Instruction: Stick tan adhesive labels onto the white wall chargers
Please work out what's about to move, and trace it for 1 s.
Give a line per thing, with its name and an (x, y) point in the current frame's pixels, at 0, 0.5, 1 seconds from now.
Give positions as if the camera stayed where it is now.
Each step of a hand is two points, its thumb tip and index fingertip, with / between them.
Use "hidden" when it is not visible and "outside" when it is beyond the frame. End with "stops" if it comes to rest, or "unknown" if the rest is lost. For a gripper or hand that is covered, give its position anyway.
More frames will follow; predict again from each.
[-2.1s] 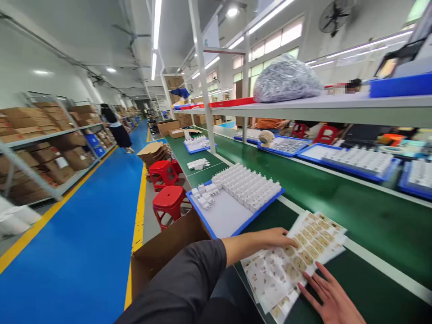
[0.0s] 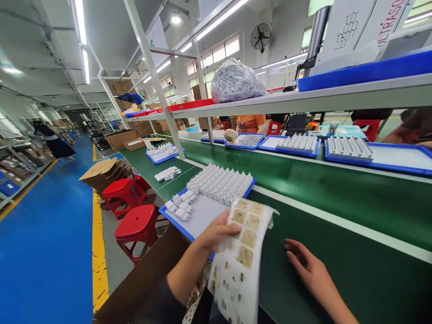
stack of tan label sheets: (240, 257) (166, 254) (103, 252)
right hand: (287, 252)/(285, 243) (221, 244)/(220, 227) (219, 247)/(225, 229)

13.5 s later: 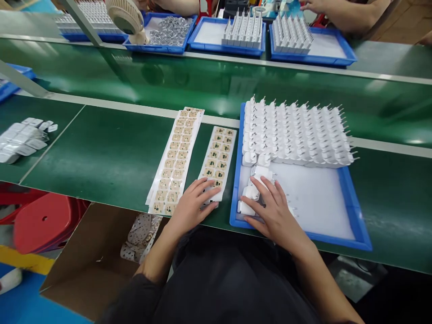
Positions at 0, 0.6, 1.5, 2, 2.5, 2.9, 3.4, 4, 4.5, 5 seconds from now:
blue tray of white chargers: (297, 169) (297, 169) (297, 169) (329, 173) (337, 170) stops
partly used label sheet: (217, 162) (218, 175) (214, 169) (212, 171) (216, 173) (214, 172) (226, 170) (220, 178) (208, 181) (202, 183)
tan label sheet: hidden hidden hidden hidden hidden hidden (192, 155) (205, 134) stops
white wall charger: (246, 207) (244, 217) (224, 220) (267, 233) (264, 231) (227, 193) (241, 192) (239, 194) (237, 199) (255, 190)
tan adhesive label: hidden hidden hidden hidden hidden hidden hidden hidden (216, 188) (240, 181)
left hand: (216, 201)/(221, 189) (213, 193)/(207, 172) (235, 179)/(234, 169) (272, 190)/(263, 173) (210, 180)/(205, 166) (205, 185)/(203, 177) (207, 186)/(207, 174) (219, 188)/(205, 168) (216, 197)/(212, 176) (199, 191)/(196, 173)
right hand: (247, 214)/(242, 201) (245, 224)/(246, 209) (218, 226)/(214, 209) (262, 235)/(254, 218) (262, 234)/(260, 219) (228, 199)/(227, 188) (240, 197)/(240, 183) (227, 191)/(224, 184) (223, 194)/(221, 195) (247, 178)/(244, 182)

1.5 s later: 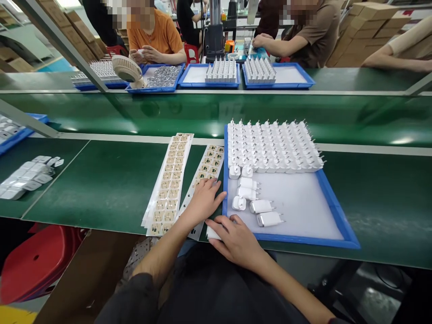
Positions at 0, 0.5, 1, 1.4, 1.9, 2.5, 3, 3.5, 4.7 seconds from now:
blue tray of white chargers: (280, 180) (304, 177) (310, 174) stops
partly used label sheet: (203, 184) (201, 187) (204, 188) (204, 187) (213, 184) (204, 191) (191, 193) (190, 197) (187, 198)
tan label sheet: hidden hidden hidden hidden (182, 173) (190, 154) stops
white wall charger: (215, 232) (256, 240) (249, 237) (215, 205) (227, 203) (224, 204) (223, 209) (239, 199) (215, 203)
tan adhesive label: hidden hidden hidden hidden hidden hidden (203, 201) (226, 192) (226, 198)
left hand: (223, 192)/(222, 183) (258, 199)/(250, 183) (201, 195)/(195, 183) (197, 201)/(195, 193) (199, 201)/(198, 190) (206, 200)/(194, 184) (204, 209)/(199, 190) (191, 206)/(187, 190) (216, 212)/(214, 195)
right hand: (209, 239)/(205, 222) (252, 243)/(243, 227) (249, 240)/(245, 225) (216, 211)/(214, 200) (227, 207)/(226, 194) (214, 202)/(210, 196) (210, 206)/(208, 206) (231, 189)/(230, 193) (235, 196)/(231, 196)

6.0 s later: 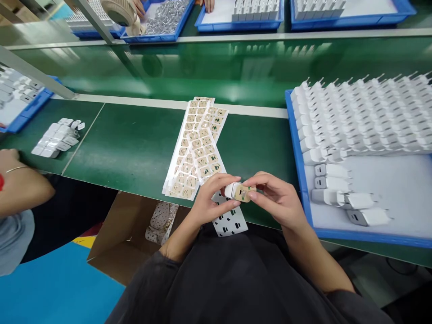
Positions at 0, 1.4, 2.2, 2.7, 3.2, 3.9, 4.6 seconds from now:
white wall charger: (234, 191) (234, 192) (233, 192) (232, 185) (232, 185) (230, 184) (175, 166)
tan adhesive label: (243, 193) (242, 193) (238, 193) (238, 194) (237, 194) (234, 191) (226, 199)
left hand: (241, 203)/(243, 181) (242, 204)/(243, 182) (238, 201)/(236, 182) (241, 193)/(234, 187) (242, 193)/(234, 189) (238, 194)/(231, 184) (176, 175)/(165, 165)
right hand: (249, 193)/(243, 186) (246, 189)/(242, 187) (240, 191)/(237, 184) (240, 187)/(236, 185) (242, 187)/(235, 186) (242, 185)/(238, 183) (230, 196)/(228, 195)

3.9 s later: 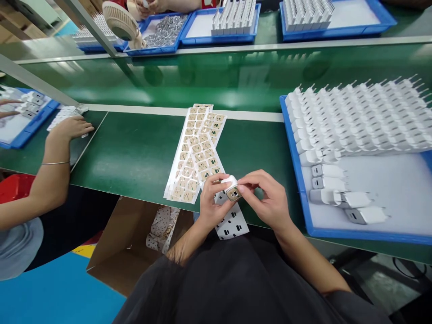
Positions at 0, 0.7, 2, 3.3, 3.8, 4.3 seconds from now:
blue tray of white chargers: (363, 157) (363, 157) (363, 157) (363, 157) (363, 157) (383, 176)
white wall charger: (229, 186) (175, 171) (76, 137) (74, 143) stops
tan adhesive label: (233, 193) (226, 202) hidden hidden hidden hidden
left hand: (237, 195)/(230, 185) (177, 178)/(166, 169) (67, 133)/(62, 134) unknown
right hand: (240, 186)/(237, 184) (230, 198)/(228, 197) (203, 178)/(198, 173) (229, 211)/(218, 204) (243, 204)/(235, 195) (300, 208)/(289, 191)

